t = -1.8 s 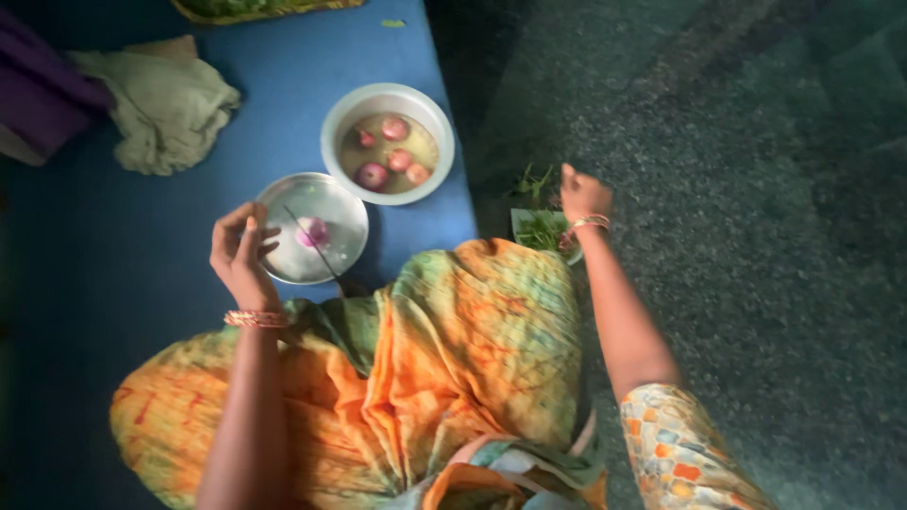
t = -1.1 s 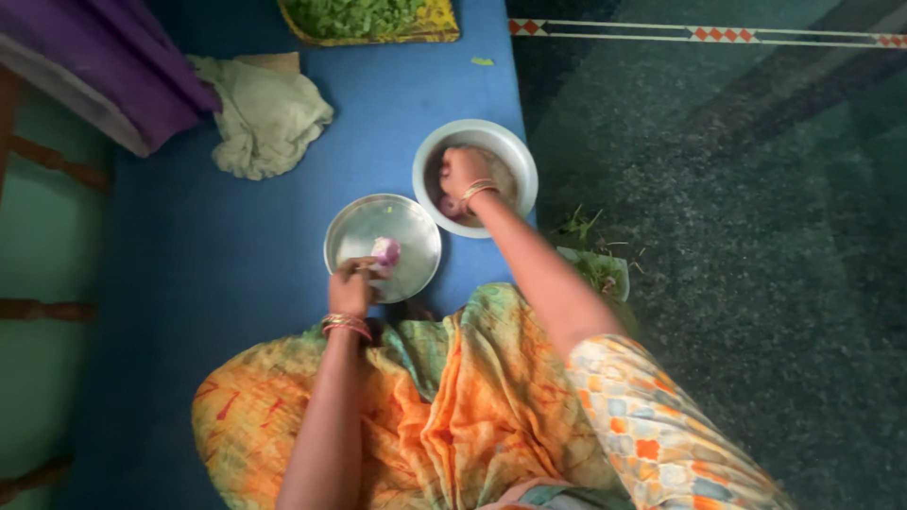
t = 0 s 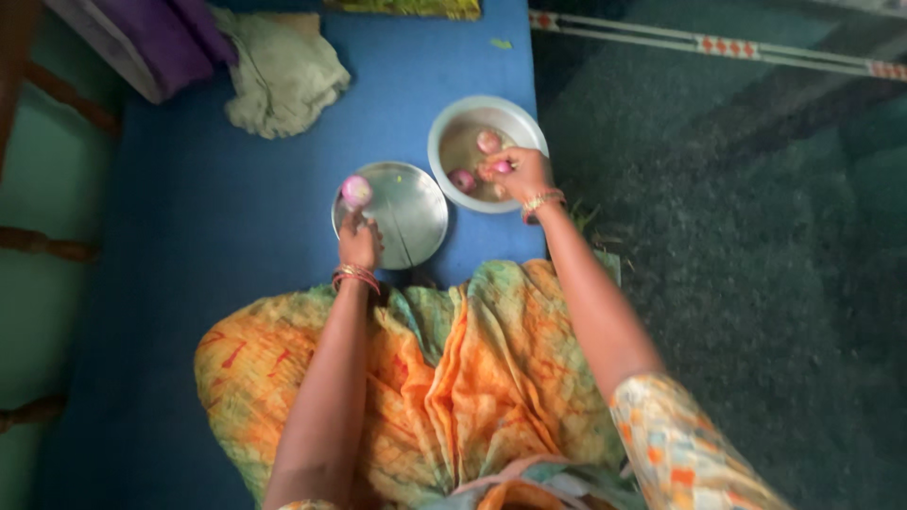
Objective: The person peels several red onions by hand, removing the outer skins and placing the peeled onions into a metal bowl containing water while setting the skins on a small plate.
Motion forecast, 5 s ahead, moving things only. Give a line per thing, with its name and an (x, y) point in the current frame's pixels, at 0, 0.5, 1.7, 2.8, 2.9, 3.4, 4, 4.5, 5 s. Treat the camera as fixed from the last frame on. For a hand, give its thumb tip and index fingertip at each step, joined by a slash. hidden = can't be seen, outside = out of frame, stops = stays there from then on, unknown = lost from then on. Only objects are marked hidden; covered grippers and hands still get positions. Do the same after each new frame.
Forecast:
small red onion: (503, 167) (502, 167) (412, 228) (478, 242) (481, 242) (474, 236) (419, 221) (410, 208) (413, 213)
left hand: (373, 215)/(363, 198) (375, 223)/(375, 210) (404, 224)/(403, 228) (441, 230)/(445, 235) (440, 230)/(442, 232) (442, 234)/(446, 230) (382, 222)/(388, 216) (400, 211)/(400, 212) (401, 212)/(400, 217)
right hand: (482, 173)/(488, 163) (486, 173)/(488, 157) (413, 236)/(411, 213) (493, 240)/(479, 225) (496, 237)/(478, 225) (487, 235)/(476, 220) (414, 234)/(416, 208) (414, 223)/(410, 194) (418, 218)/(413, 203)

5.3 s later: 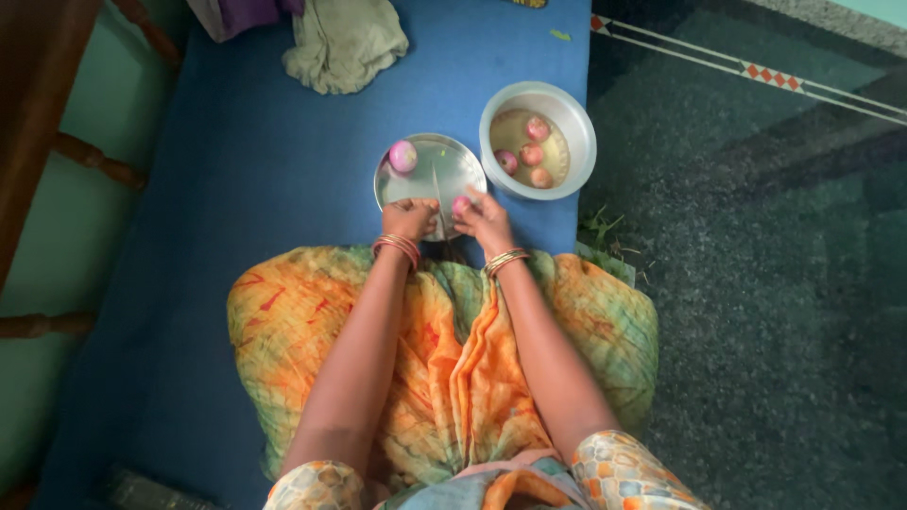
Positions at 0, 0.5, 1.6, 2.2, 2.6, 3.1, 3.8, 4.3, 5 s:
small red onion: (461, 207) (457, 190) (452, 211) (457, 192) (447, 194) (446, 200) (474, 194) (500, 227) (504, 248)
left hand: (436, 199)/(437, 202) (429, 193)/(433, 192) (443, 201)/(439, 204) (423, 199)/(427, 195) (443, 196)/(438, 190) (444, 199)/(437, 202) (457, 228)/(465, 223) (492, 231)/(488, 226) (467, 243)/(475, 242)
right hand: (463, 205)/(465, 189) (466, 193)/(459, 181) (453, 213)/(453, 200) (467, 193)/(461, 174) (448, 195)/(446, 181) (450, 199)/(447, 190) (488, 196)/(478, 181) (511, 230)/(501, 210) (516, 254)/(510, 231)

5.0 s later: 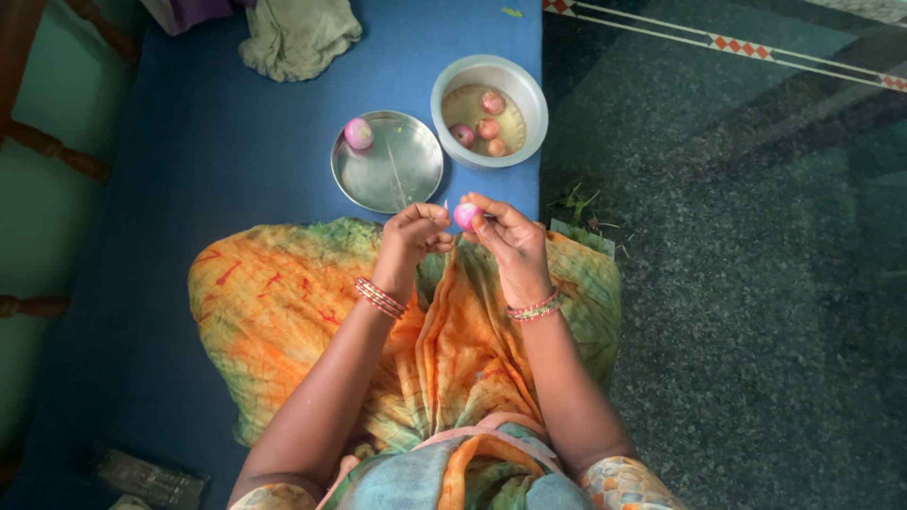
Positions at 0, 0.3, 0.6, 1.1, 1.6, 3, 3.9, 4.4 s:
small red onion: (466, 215) (465, 224) (466, 230) (473, 226) (472, 227) (478, 234) (472, 235) (482, 229)
left hand: (435, 216)/(443, 215) (459, 234)/(455, 220) (457, 235)/(453, 229) (459, 227)/(459, 230) (454, 228)/(446, 233) (412, 222)/(427, 235) (463, 233)/(453, 238) (424, 217)/(431, 224)
right hand: (478, 220)/(472, 199) (466, 233)/(463, 207) (464, 240)/(464, 212) (478, 232)/(480, 216) (466, 241)/(473, 219) (504, 227)/(474, 213) (477, 243)/(470, 212) (503, 228)/(482, 203)

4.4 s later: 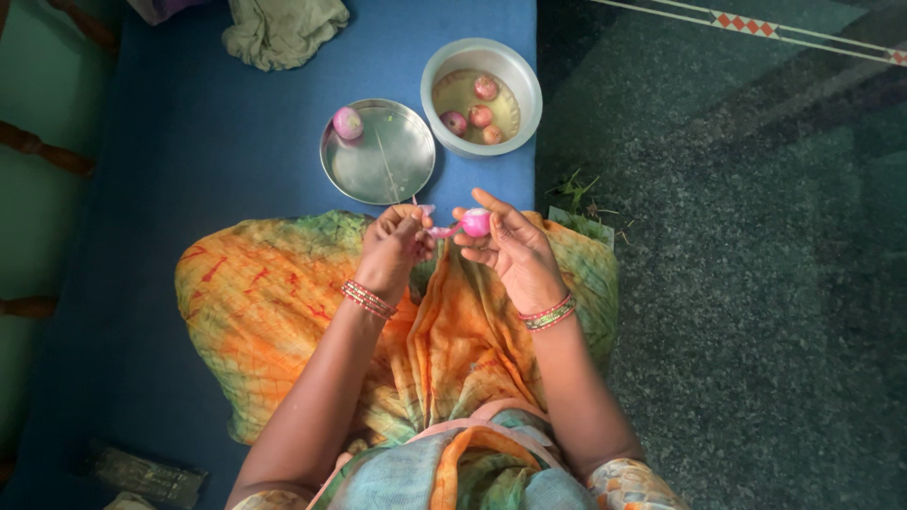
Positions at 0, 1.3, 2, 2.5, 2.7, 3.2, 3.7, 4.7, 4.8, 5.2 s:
small red onion: (476, 222) (457, 231) (468, 227) stops
left hand: (418, 210)/(425, 217) (439, 228)/(443, 235) (435, 213)/(439, 218) (426, 225)/(438, 223) (448, 234)/(447, 229) (441, 233)/(443, 232) (426, 216)/(431, 221) (441, 232)/(442, 229) (446, 229)/(442, 224) (448, 229)/(444, 226)
right hand: (498, 221)/(476, 196) (470, 241)/(461, 217) (485, 228)/(469, 210) (485, 225)/(471, 203) (474, 232)/(470, 211) (473, 232)/(465, 214) (489, 227)/(472, 212) (473, 233)/(464, 214) (475, 234)/(472, 214) (473, 232)/(473, 215)

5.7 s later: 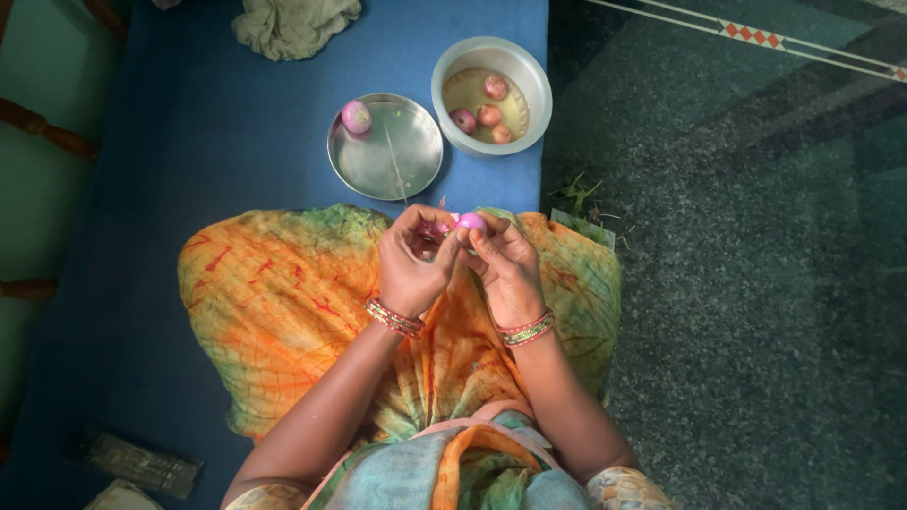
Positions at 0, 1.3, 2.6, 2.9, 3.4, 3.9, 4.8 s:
small red onion: (471, 227) (462, 243) (462, 234) (455, 237) (455, 227) (432, 224) (424, 237)
bunch of purple onion skins: (432, 231) (435, 245) (424, 240) (424, 242) (423, 230) (406, 236) (404, 245)
left hand: (463, 229)/(452, 227) (458, 248)/(457, 250) (444, 238)/(443, 242) (449, 240)/(441, 245) (417, 232)/(418, 240) (437, 232)/(429, 234) (428, 239)/(422, 247)
right hand: (479, 234)/(479, 216) (464, 265)/(456, 226) (463, 254)/(459, 217) (462, 253)/(451, 219) (466, 246)/(460, 211) (446, 242)/(437, 206) (439, 253)/(430, 222)

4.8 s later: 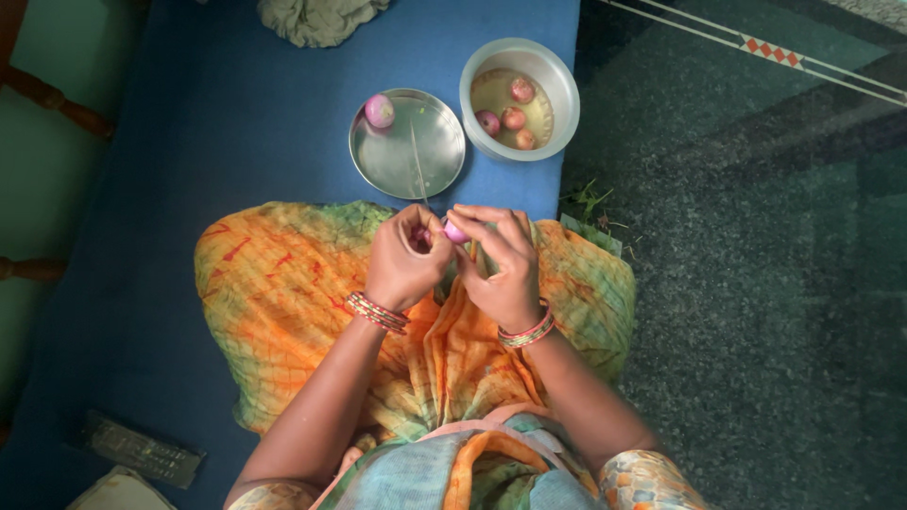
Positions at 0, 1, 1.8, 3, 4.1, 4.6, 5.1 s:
small red onion: (458, 228) (389, 140) stops
bunch of purple onion skins: (421, 237) (400, 235) (432, 235) hidden (517, 229) (500, 256) (505, 252)
left hand: (446, 232)/(439, 240) (393, 225)/(403, 225) (433, 229)/(438, 222) (414, 220)/(425, 226) (446, 218)/(487, 210) (468, 222)/(502, 206) (453, 217)/(491, 202)
right hand: (458, 246)/(453, 214) (454, 257)/(448, 241) (459, 226)/(448, 216) (431, 275)/(419, 244) (513, 232)/(512, 219) (499, 253)/(496, 242) (498, 249)/(493, 235)

